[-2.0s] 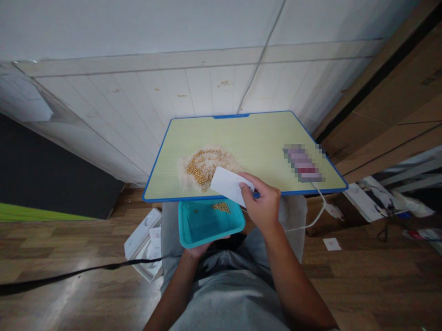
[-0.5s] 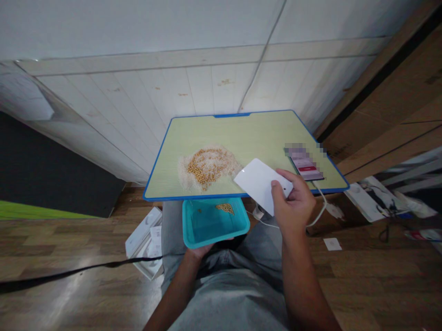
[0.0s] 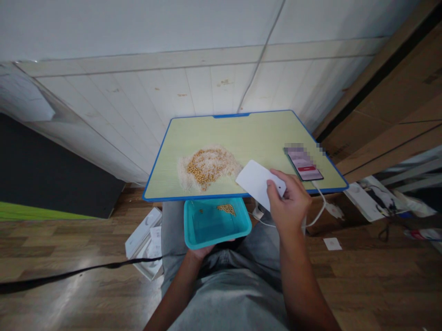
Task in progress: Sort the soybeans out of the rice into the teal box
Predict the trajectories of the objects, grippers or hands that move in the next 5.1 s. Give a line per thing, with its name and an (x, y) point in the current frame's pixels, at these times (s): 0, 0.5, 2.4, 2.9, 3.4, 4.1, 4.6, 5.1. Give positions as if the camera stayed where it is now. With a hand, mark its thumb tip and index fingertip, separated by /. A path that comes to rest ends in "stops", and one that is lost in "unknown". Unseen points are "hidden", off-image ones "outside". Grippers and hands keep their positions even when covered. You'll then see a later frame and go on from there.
white plastic scraper card: (259, 184) (253, 183) (246, 170) (245, 170) (242, 175) (234, 184) (262, 168) (262, 178)
left hand: (198, 212)/(210, 206) (195, 211)/(212, 210) (213, 221)/(219, 207) unknown
right hand: (269, 180)/(265, 172) (263, 180)/(256, 175) (253, 164)/(244, 161) (251, 167)/(241, 164) (248, 171)/(238, 168) (241, 179)/(233, 178) (269, 171)/(278, 161) (269, 175)/(275, 167)

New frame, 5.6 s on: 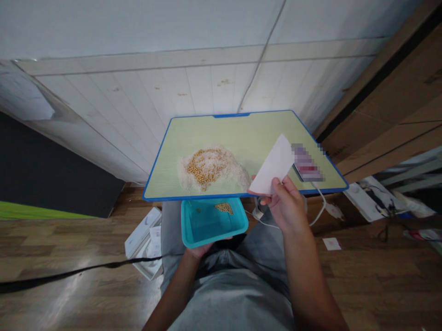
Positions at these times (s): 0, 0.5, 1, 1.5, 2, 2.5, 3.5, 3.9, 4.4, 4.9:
white plastic scraper card: (274, 167) (264, 164) (244, 181) (236, 188) (247, 182) (241, 181) (239, 177) (243, 175) (243, 173) (239, 171)
right hand: (267, 178)/(266, 172) (255, 183)/(259, 186) (247, 186)/(250, 198) (239, 197)/(248, 212) (248, 190)/(254, 205) (244, 191)/(248, 203) (243, 187)/(248, 200) (246, 185)/(250, 198) (246, 183)/(249, 195) (240, 180)/(247, 192)

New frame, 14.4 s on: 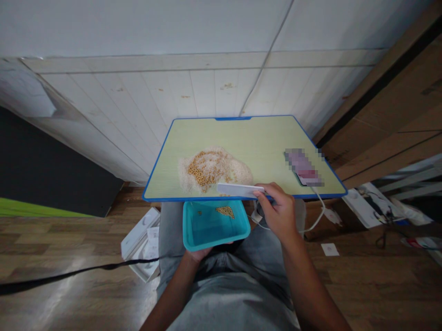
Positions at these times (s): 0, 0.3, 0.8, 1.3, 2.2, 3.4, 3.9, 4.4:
white plastic scraper card: (240, 190) (240, 191) (251, 179) (246, 179) (244, 184) (233, 187) (219, 187) (220, 188)
right hand: (253, 188)/(248, 190) (253, 190)/(248, 192) (264, 182)/(258, 183) (259, 183)/(252, 183) (257, 186)/(252, 187) (246, 187)/(241, 189) (231, 186)/(225, 188) (232, 187)/(225, 189)

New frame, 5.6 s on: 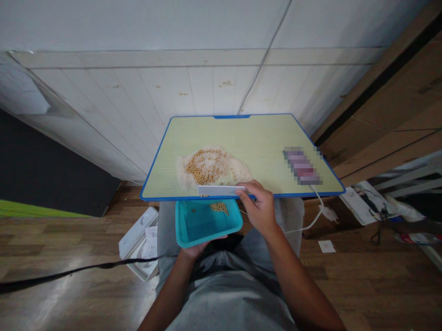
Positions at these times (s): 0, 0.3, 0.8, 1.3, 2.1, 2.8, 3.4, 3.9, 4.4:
white plastic scraper card: (222, 190) (225, 190) (225, 186) (224, 191) (221, 192) (215, 189) (205, 184) (236, 179) (215, 172)
right hand: (235, 189)/(229, 191) (238, 188)/(233, 191) (238, 185)/(233, 187) (237, 189)/(231, 191) (234, 189)/(229, 191) (228, 187)/(222, 188) (217, 186)/(212, 188) (248, 184)/(244, 187) (227, 172)/(222, 174)

